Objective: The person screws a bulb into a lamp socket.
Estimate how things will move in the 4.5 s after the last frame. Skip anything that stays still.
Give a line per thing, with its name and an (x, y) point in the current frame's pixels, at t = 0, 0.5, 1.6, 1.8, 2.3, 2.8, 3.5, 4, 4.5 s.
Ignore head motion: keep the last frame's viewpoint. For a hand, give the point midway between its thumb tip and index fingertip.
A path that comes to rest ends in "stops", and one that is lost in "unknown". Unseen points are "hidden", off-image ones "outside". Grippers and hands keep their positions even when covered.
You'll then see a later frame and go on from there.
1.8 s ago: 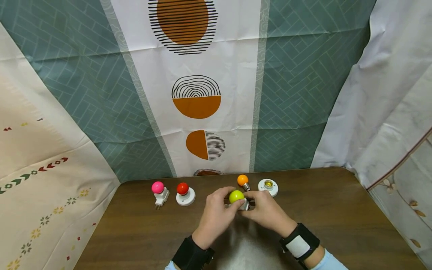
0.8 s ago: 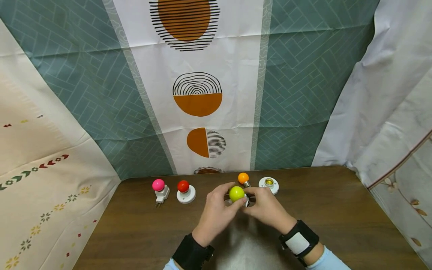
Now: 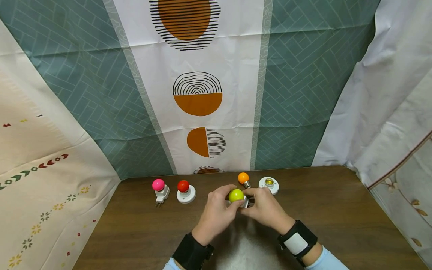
left hand: (240, 196) (238, 193) (240, 194) (241, 197) (242, 198) (231, 190) (235, 202) (236, 210) (234, 211)

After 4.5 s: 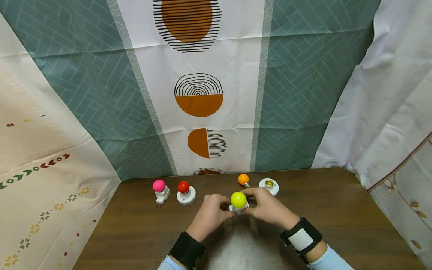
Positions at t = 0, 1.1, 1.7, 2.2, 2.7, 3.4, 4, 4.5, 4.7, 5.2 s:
yellow-green bulb: (238, 200) (211, 176) (207, 181) (210, 184) stops
white plug-in lamp socket: (238, 208) (215, 185) (210, 191) stops
left hand: (234, 211) (212, 188) (209, 196) (209, 200) (205, 193) (224, 185) (234, 197) (234, 203) (235, 204) (235, 201)
right hand: (236, 205) (242, 194) (241, 197) (239, 198) (244, 192) (257, 179) (264, 182) (267, 185) stops

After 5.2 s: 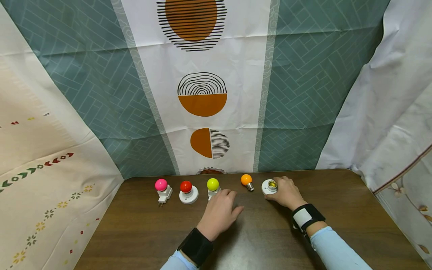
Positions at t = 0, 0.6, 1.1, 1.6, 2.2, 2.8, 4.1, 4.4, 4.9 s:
orange bulb: (246, 181) (246, 181) (248, 179) (248, 179) (241, 186) (239, 193) (239, 191) (243, 192) (247, 193)
round white lamp socket: (270, 187) (274, 187) (274, 187) (274, 188) (272, 188) (269, 193) (254, 199) stops
left hand: (238, 202) (243, 183) (248, 182) (246, 186) (241, 191) (239, 193) (239, 192) (244, 193) (249, 195)
right hand: (268, 189) (272, 189) (272, 189) (271, 189) (269, 190) (266, 194) (248, 201) (247, 201) (245, 202)

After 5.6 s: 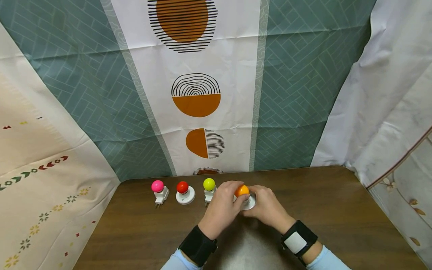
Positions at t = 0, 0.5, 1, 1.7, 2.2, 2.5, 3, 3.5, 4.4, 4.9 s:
left hand: (245, 192) (246, 192) (244, 192) (241, 188) stops

